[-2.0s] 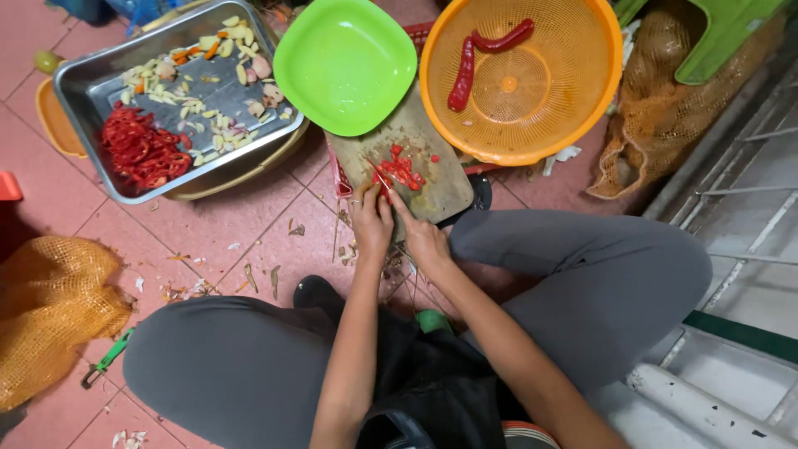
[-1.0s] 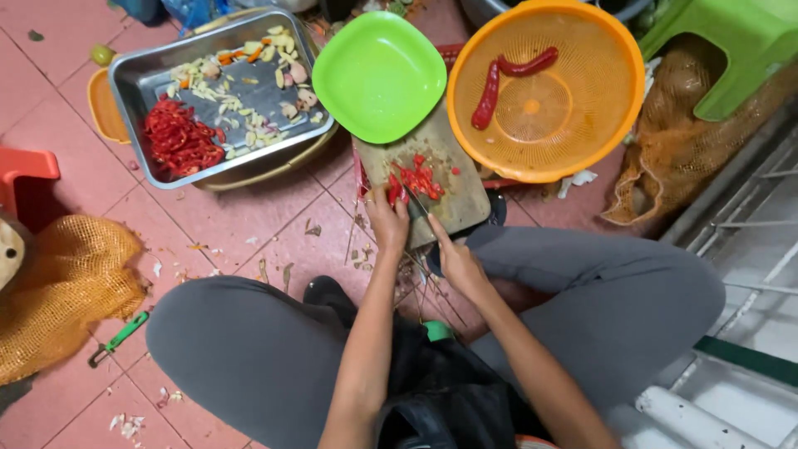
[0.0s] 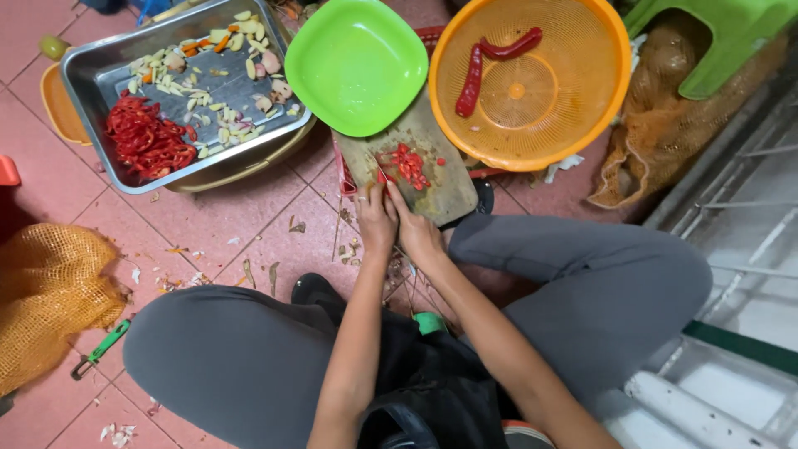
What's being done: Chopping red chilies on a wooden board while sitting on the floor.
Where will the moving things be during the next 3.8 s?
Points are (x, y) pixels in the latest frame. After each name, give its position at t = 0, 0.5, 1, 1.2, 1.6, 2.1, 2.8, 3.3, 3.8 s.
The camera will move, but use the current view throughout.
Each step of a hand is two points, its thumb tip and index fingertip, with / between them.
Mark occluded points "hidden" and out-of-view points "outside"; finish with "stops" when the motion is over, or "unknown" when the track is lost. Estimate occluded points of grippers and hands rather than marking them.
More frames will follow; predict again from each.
kitchen knife: (387, 181) (398, 195) (391, 187) (407, 209) (415, 206) (421, 197) (404, 207) (413, 222) (414, 196)
right hand: (408, 221)/(396, 184) (424, 244)/(413, 206) (416, 235)/(403, 197) (428, 254)/(419, 218) (428, 234)/(435, 201) (429, 228)/(442, 233) (410, 223)/(424, 224) (426, 250)/(438, 253) (426, 223)/(433, 217)

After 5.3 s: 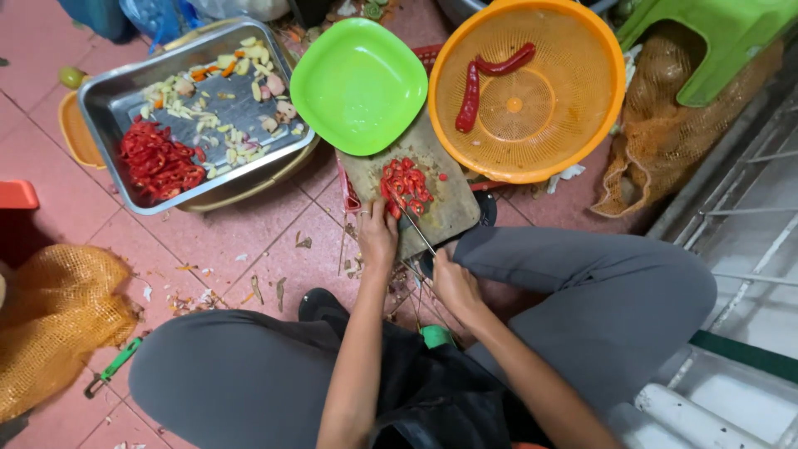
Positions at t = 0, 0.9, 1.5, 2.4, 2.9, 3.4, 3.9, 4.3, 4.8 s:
kitchen knife: (419, 231) (416, 233) (417, 220) (413, 222) (410, 221) (404, 216) (421, 228) (410, 225) (403, 219)
right hand: (437, 261)/(440, 258) (432, 256)/(435, 253) (429, 246)/(436, 247) (423, 244)/(431, 246) (428, 247)/(433, 246) (421, 235)/(422, 231) (434, 254)/(440, 253) (425, 249)/(431, 249) (423, 241)/(424, 237)

